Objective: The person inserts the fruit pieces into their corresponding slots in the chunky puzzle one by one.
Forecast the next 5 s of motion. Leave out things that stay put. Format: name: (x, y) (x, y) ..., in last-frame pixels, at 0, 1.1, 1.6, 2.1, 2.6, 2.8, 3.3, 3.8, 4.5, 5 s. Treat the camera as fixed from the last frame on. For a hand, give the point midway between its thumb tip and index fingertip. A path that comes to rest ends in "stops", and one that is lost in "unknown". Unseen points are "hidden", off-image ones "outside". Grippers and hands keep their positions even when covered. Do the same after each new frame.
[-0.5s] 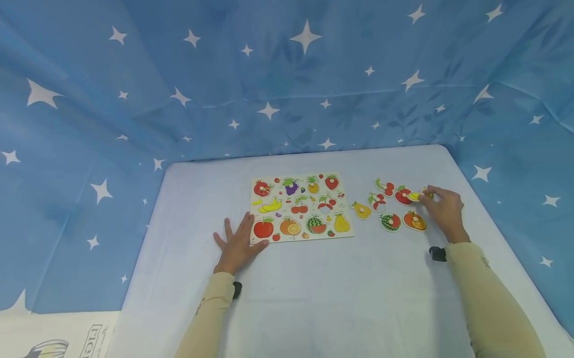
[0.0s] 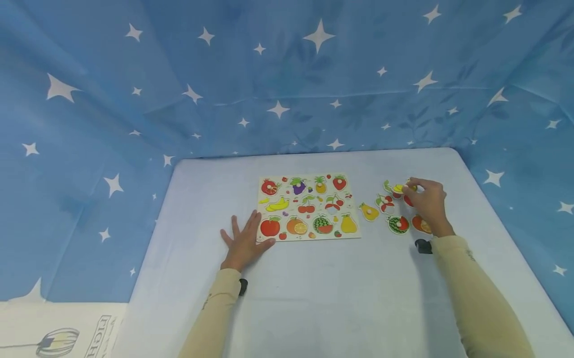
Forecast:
yellow banana puzzle piece: (403, 189) (342, 187) (318, 188) (288, 198) (276, 205) stops
right hand: (411, 188) (348, 188) (325, 188) (296, 196) (282, 203) (281, 204) (279, 204) (279, 197) (302, 190) (322, 190)

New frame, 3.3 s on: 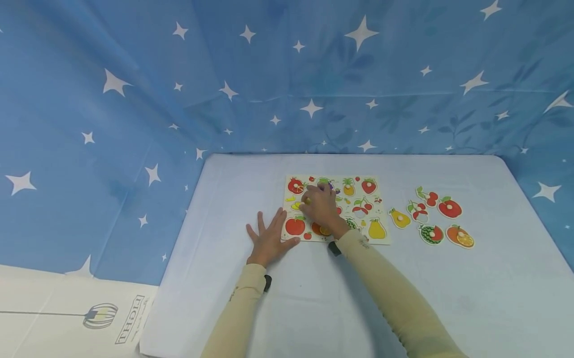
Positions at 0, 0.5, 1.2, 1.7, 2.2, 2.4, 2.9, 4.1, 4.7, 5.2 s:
right hand: (305, 204) (306, 196) (331, 191) (352, 192) (361, 193) (371, 192) (402, 188) (432, 197) (433, 194) (426, 194)

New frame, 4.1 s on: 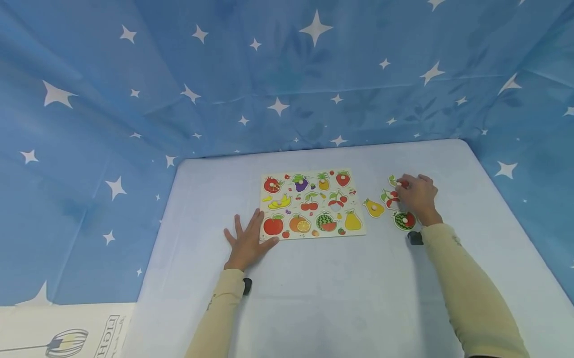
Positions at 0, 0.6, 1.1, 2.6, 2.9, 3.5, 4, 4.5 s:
red cherries puzzle piece: (399, 183) (398, 181) (394, 182) (319, 195) (310, 200) stops
right hand: (404, 185) (404, 182) (397, 183) (324, 193) (313, 199) stops

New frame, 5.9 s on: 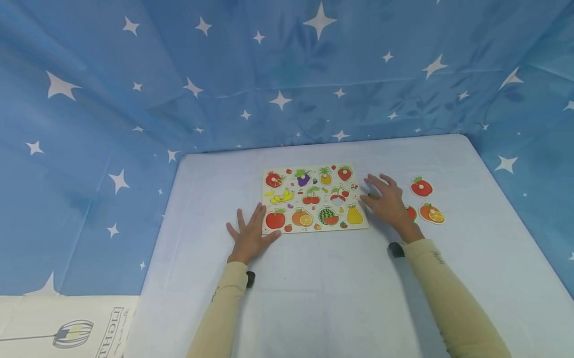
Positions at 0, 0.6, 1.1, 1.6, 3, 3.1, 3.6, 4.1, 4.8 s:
red and white lychee puzzle piece: (392, 193) (393, 194) (392, 194) (391, 194) (366, 191) (361, 189) (343, 195) (338, 196) (338, 195)
right hand: (370, 188) (395, 191) (397, 192) (397, 193) (372, 186) (368, 186) (350, 191) (343, 193) (343, 194)

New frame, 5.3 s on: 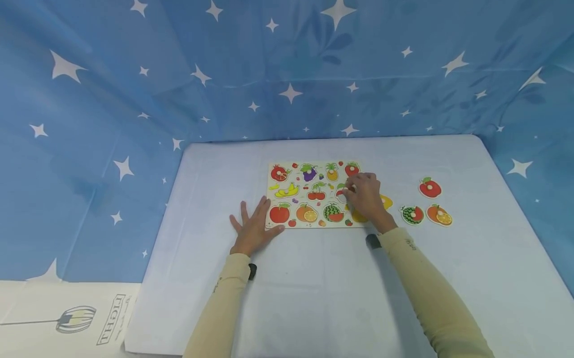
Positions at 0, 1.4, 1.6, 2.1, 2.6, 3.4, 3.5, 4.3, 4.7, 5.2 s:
red apple puzzle piece: (430, 188) (430, 188) (430, 188) (430, 188) (430, 188) (430, 187) (431, 187) (376, 187) (333, 192) (303, 210)
right hand: (350, 191) (357, 179) (369, 177) (401, 171) (434, 178) (436, 186) (437, 187) (380, 186) (338, 191) (307, 204)

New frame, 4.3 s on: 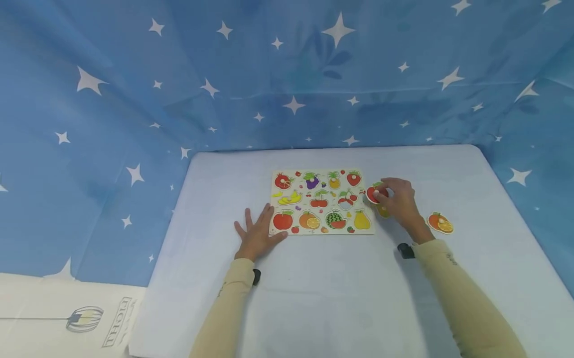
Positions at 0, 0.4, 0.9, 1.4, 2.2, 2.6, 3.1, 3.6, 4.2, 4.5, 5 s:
red apple puzzle piece: (377, 194) (335, 199) (306, 216) (302, 215) (281, 219) stops
right hand: (381, 193) (340, 198) (309, 210) (306, 215) (285, 219) (285, 218) (283, 204) (305, 197) (352, 194) (380, 196) (425, 207)

